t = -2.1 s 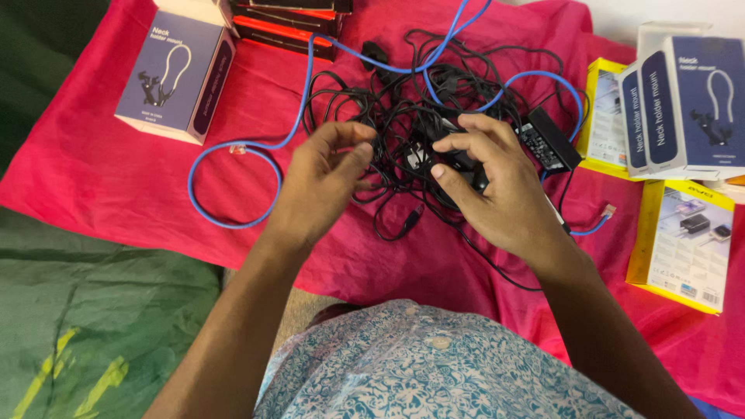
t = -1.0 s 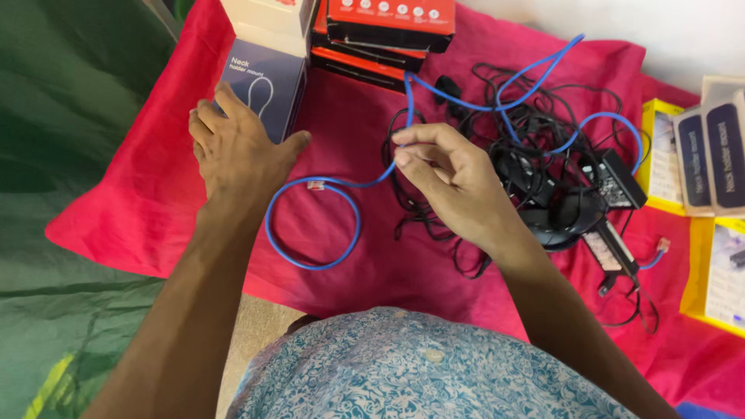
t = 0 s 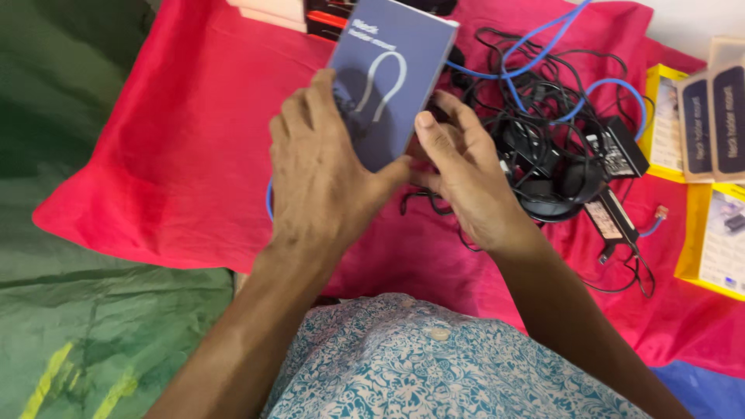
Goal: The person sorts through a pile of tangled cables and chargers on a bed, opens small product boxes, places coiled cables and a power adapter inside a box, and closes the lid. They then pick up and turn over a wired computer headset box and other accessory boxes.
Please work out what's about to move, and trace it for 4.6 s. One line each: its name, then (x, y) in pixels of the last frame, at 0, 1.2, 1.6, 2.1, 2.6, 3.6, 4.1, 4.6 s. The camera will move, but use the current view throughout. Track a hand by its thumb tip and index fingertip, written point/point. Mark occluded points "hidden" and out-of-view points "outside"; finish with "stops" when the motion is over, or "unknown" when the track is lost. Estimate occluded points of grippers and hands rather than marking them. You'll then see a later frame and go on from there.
navy neck holder mount box: (384, 84) (563, 161) (563, 174) (553, 182) (540, 178) (538, 173) (549, 185) (539, 198)
left hand: (399, 166)/(322, 68) (531, 73)/(516, 89) (533, 103)/(527, 87) (510, 116)/(531, 83) (480, 53)/(462, 50) (482, 70)/(453, 70) (503, 140)/(526, 123) (488, 148)/(484, 130)
right hand: (430, 121)/(429, 97) (596, 190)/(593, 119) (600, 205)/(593, 128) (582, 208)/(574, 139) (590, 206)/(578, 131) (574, 199)/(577, 126) (579, 212)/(581, 139) (572, 223)/(564, 152)

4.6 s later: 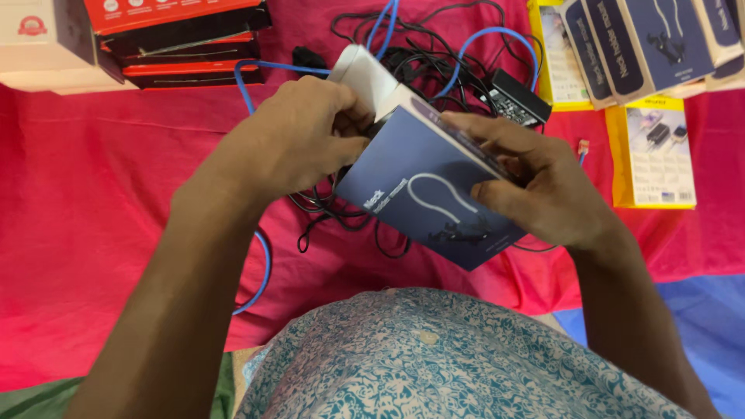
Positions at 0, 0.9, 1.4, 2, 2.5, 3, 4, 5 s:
navy neck holder mount box: (433, 186) (435, 174) (466, 155) (493, 83) (330, 111) (452, 97) (426, 152) (449, 204)
black wired computer mouse: hidden (366, 104) (381, 80) (304, 76) (268, 184) (322, 184) (352, 174) (452, 143)
left hand: (369, 147)/(363, 126) (348, 110)/(340, 85) outside/(305, 5) (164, 33)/(170, 31) (162, 110)/(173, 112) (253, 77)/(265, 84) (317, 91)/(321, 88) (365, 82)/(366, 65)
right hand: (481, 197)/(451, 124) (480, 189)/(456, 111) (529, 174)/(505, 89) (549, 95)/(544, 27) (391, 87)/(373, 38) (504, 103)/(490, 72) (459, 147)/(466, 111) (441, 135)/(435, 95)

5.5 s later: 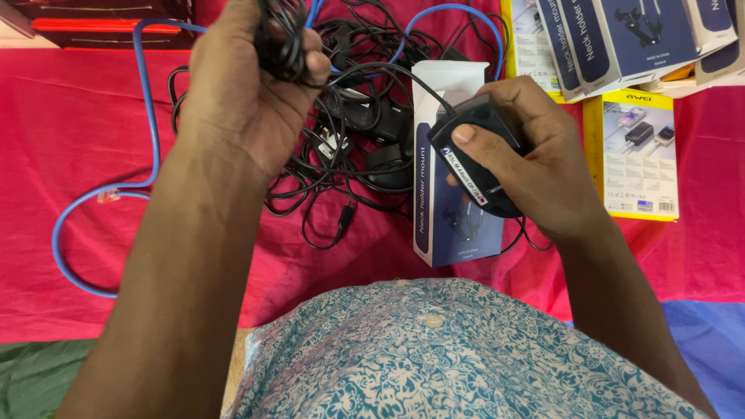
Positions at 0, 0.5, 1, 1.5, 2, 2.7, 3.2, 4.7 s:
black wired computer mouse: (481, 156) (526, 142) (563, 130) (567, 133) (494, 159) (449, 171) (446, 190) (519, 156)
left hand: outside/(276, 17) outside/(276, 22) (280, 44)/(340, 85) outside/(307, 66) outside/(365, 38) (340, 41)/(373, 94) (329, 16)/(355, 60) outside/(152, 26)
right hand: (464, 132)/(468, 105) (512, 104)/(518, 84) (583, 71)/(584, 67) (590, 78)/(591, 77) (529, 43)/(507, 19) (507, 15)/(456, 40) (403, 73)/(374, 59) (601, 3)/(576, 31)

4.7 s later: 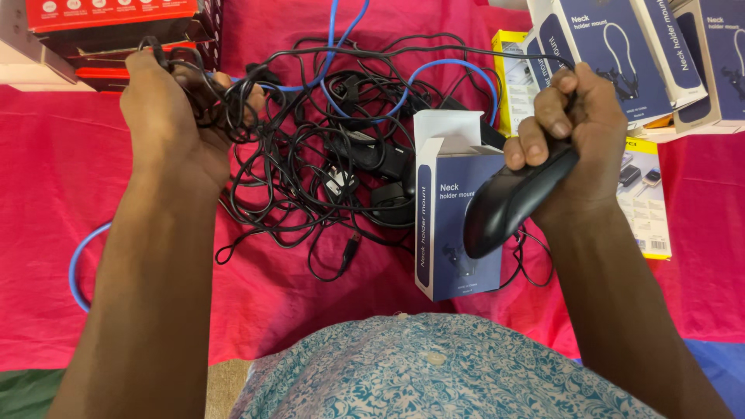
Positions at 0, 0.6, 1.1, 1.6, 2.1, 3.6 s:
black wired computer mouse: (518, 198) (498, 203) (481, 210) (500, 202) (537, 197) (492, 199)
left hand: (143, 47)/(181, 76) outside/(269, 57) (384, 19)/(379, 87) outside/(202, 23) (75, 4)/(101, 32) outside/(315, 10)
right hand: (587, 64)/(566, 87) (617, 38)/(531, 43) (430, 101)/(414, 113) (470, 86)/(464, 93) (550, 68)/(542, 80) (444, 78)/(443, 46)

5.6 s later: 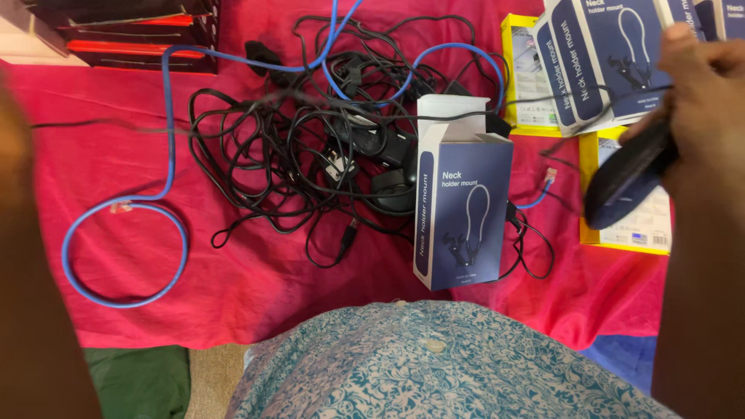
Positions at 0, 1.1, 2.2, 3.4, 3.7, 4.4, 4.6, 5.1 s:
black wired computer mouse: (631, 172) (522, 202) (550, 192) (518, 192) (483, 199) (494, 205) (469, 204) (447, 207)
right hand: (674, 26)/(673, 61) (488, 81)/(451, 78) (572, 59)/(552, 88) (521, 45)/(487, 61) (418, 83)/(383, 66) (500, 66)/(441, 106) (474, 64)/(416, 100) (416, 87)/(374, 113)

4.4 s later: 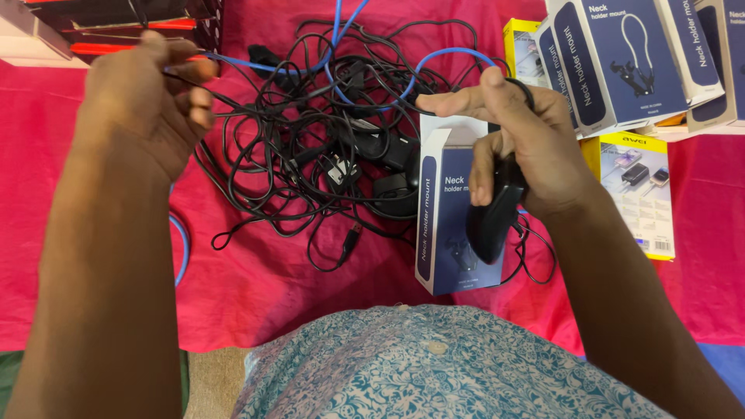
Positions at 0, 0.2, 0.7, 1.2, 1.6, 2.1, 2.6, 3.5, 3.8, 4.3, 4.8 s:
navy neck holder mount box: (458, 216) (458, 216) (458, 216) (458, 216) (458, 216) (465, 215) (493, 182) (468, 192) (472, 190) (479, 179) (483, 191)
black wired computer mouse: (496, 209) (472, 208) (450, 211) (427, 219) (379, 181) (392, 204) stops
left hand: (160, 28)/(195, 45) (247, 65)/(243, 70) (380, 67)/(370, 129) (259, 33)/(293, 68) (240, 59)/(243, 51) (377, 108)/(362, 86) (472, 139)/(477, 91) (457, 126)/(471, 87) (459, 117)/(446, 28) (459, 101)/(459, 66) (449, 90)/(454, 79)
right hand: (501, 72)/(443, 111) (476, 70)/(418, 104) (419, 93)/(377, 118) (386, 144)/(364, 127) (421, 144)/(413, 110) (478, 179)/(492, 140) (536, 141)/(549, 106) (539, 141)/(589, 78) (543, 133)/(590, 92) (563, 102)/(576, 68) (559, 97)/(543, 89)

